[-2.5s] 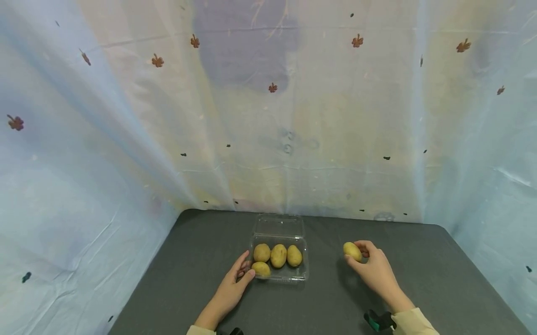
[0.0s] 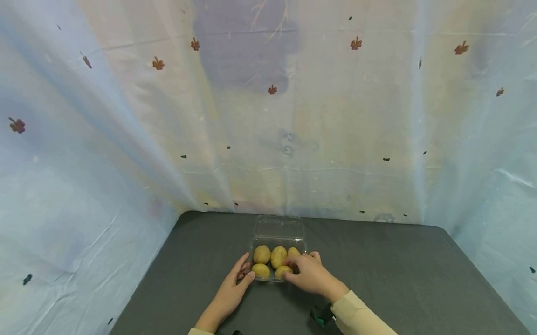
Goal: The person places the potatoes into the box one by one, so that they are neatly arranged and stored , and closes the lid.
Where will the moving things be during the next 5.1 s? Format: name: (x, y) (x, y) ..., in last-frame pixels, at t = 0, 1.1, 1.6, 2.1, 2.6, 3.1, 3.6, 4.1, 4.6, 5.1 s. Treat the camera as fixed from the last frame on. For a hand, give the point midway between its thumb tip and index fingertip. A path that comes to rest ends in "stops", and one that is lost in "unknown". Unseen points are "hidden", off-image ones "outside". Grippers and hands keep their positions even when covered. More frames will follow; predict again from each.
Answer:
right hand: (277, 271) (291, 252) (304, 246) (307, 244) (302, 242) (300, 238) (300, 238) (300, 238) (299, 239) (304, 238)

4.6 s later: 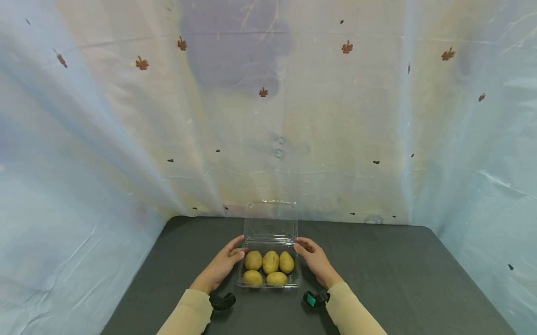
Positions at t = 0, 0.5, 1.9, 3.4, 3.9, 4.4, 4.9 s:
clear plastic clamshell box: (270, 250) (270, 255) (271, 264) stops
left hand: (239, 245) (240, 246) (235, 261) (238, 265) stops
right hand: (291, 243) (296, 242) (294, 246) (297, 277) (297, 280) stops

